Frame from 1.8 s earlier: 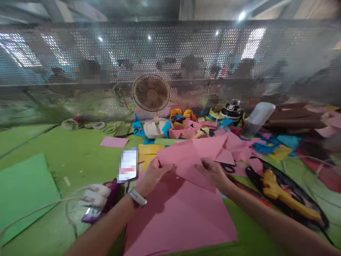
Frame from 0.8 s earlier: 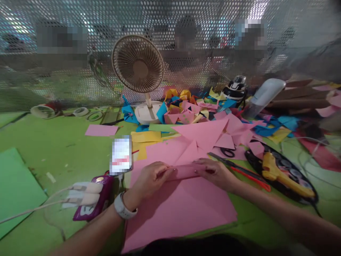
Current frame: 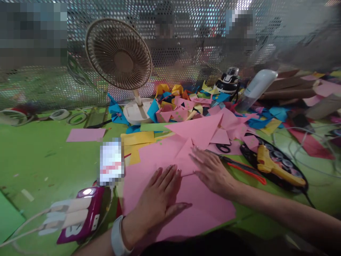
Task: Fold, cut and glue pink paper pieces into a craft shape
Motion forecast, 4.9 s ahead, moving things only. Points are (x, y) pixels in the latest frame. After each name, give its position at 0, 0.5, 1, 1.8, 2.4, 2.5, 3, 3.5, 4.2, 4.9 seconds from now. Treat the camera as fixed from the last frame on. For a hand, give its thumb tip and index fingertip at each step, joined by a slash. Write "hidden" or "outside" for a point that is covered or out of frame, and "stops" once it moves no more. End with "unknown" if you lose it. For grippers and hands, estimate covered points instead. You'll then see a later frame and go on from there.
pink paper sheet: (182, 166) (182, 169) (182, 170) (179, 170) (180, 169) (180, 169) (180, 169) (181, 168) (179, 169) (179, 173)
left hand: (186, 209)/(183, 175) (186, 210)/(184, 176) (190, 218)/(181, 177) (195, 231)/(191, 185) unknown
right hand: (197, 172)/(189, 158) (196, 195)/(188, 175) (196, 194)/(188, 176) (197, 195)/(187, 177) (201, 189)/(196, 169) (200, 188)/(196, 169) (200, 189)/(195, 170) (200, 189)/(196, 170) (194, 204)/(186, 180) (202, 182)/(204, 178)

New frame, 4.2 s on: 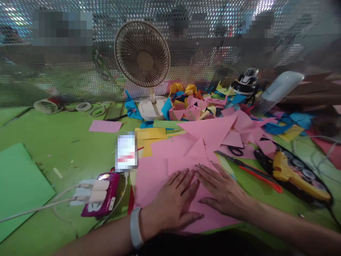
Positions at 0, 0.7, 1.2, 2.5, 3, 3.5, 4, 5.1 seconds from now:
pink paper sheet: (190, 165) (189, 169) (189, 168) (194, 168) (196, 169) (189, 169) (187, 169) (189, 167)
orange and black utility knife: (250, 170) (250, 170) (250, 170) (250, 170) (250, 170) (250, 170) (250, 170) (243, 164)
left hand: (202, 221)/(201, 182) (202, 225)/(201, 183) (203, 225)/(202, 184) (193, 177)/(188, 176) (197, 178)/(187, 185) (179, 180)/(163, 190) (172, 167)/(161, 182) (195, 203)/(196, 169)
right hand: (202, 200)/(195, 176) (212, 179)/(214, 176) (194, 180)/(204, 182) (199, 175)/(212, 181) (198, 176)/(212, 180) (198, 175)/(212, 180) (198, 175)/(209, 178) (247, 169)/(244, 164)

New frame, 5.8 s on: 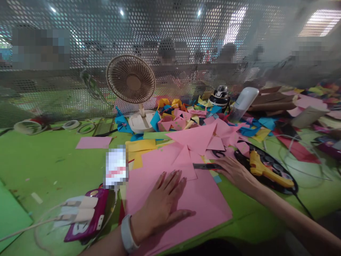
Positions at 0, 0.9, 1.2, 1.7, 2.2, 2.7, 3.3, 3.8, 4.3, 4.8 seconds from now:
orange and black utility knife: (217, 167) (219, 179) (217, 181) (213, 182) (211, 181) (205, 182) (202, 183) (201, 184) (197, 185) (194, 187)
right hand: (218, 169)/(212, 164) (224, 183)/(215, 178) (222, 185)/(215, 177) (219, 188)/(213, 179) (217, 187)/(210, 179) (208, 185)/(202, 177) (206, 187)/(200, 180) (207, 188)/(201, 181) (203, 189)/(197, 183) (199, 191)/(194, 184)

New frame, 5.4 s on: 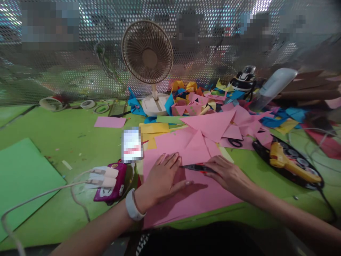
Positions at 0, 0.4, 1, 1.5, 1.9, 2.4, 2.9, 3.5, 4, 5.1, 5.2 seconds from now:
pink paper sheet: (190, 157) (191, 155) (190, 157) (188, 156) (188, 158) (190, 158) (189, 158) (191, 160) (199, 160) (190, 165) (189, 165)
pink rectangular paper offcut: hidden hidden hidden hidden (190, 155) (197, 152) (227, 135) stops
orange and black utility knife: (205, 169) (204, 168) (202, 168) (218, 163) (234, 149) (243, 158) stops
left hand: (190, 185)/(184, 160) (189, 181)/(184, 159) (190, 183)/(183, 159) (183, 172)/(182, 153) (180, 162)/(176, 153) (183, 163)/(184, 154) (183, 168)/(184, 153) (181, 173)/(190, 160) (183, 179)/(190, 162) (185, 177)/(190, 169) (185, 177)/(190, 170)
right hand: (208, 173)/(202, 168) (205, 172)/(199, 168) (202, 173)/(196, 169) (222, 168)/(216, 162) (236, 152)/(234, 145) (211, 156)/(207, 140) (243, 131)/(241, 123) (208, 158)/(195, 157) (210, 159)/(202, 156) (202, 173)/(188, 172) (202, 173)/(188, 173)

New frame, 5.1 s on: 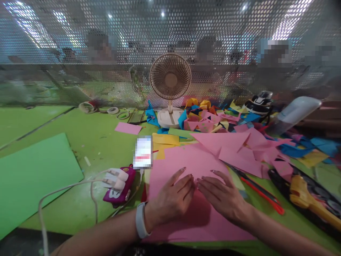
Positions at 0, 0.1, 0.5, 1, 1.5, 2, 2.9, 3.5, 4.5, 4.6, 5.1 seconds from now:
pink paper sheet: (197, 181) (197, 181) (198, 174) (198, 191) (200, 190) (195, 171) (193, 173) (190, 174) (185, 175) (186, 175) (193, 175)
left hand: (191, 193)/(197, 186) (191, 193)/(197, 187) (184, 187)/(192, 179) (188, 197)/(195, 190) (188, 195)/(195, 189) (183, 181)/(191, 175) (185, 175)/(182, 176) (178, 169)/(173, 172) (169, 168)/(167, 169) (174, 170)/(175, 166) (205, 218)/(201, 175)
right hand: (210, 192)/(195, 189) (210, 193)/(195, 190) (225, 154)/(217, 150) (155, 147)/(155, 143) (166, 136)/(168, 137) (216, 170)/(213, 156) (200, 174)/(203, 177) (202, 173)/(206, 175) (200, 174)/(204, 176) stops

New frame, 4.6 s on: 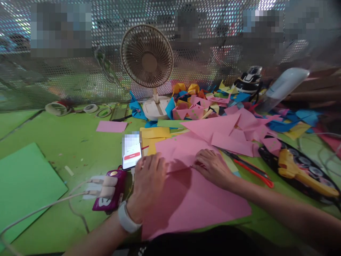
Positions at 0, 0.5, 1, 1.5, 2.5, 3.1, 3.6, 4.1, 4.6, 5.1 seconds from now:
pink paper sheet: (179, 169) (186, 167) (188, 166) (189, 165) (189, 164) (190, 164) (192, 164) (187, 166) (185, 167) (188, 169)
left hand: (166, 166)/(166, 162) (202, 209)/(194, 167) (201, 207)/(192, 167) (201, 205)/(192, 166) (198, 203)/(191, 166) (196, 202)/(191, 166) (196, 203)/(190, 168) (200, 208)/(191, 169) (201, 210)/(190, 169) (194, 212)/(186, 170)
right hand: (193, 165)/(197, 166) (193, 165)/(196, 166) (193, 165)/(196, 167) (196, 161)/(200, 165) (194, 160)/(201, 161) (195, 157)/(203, 158) (202, 152)/(207, 154) (193, 194)/(187, 166) (193, 193)/(186, 167) (200, 193)/(194, 164)

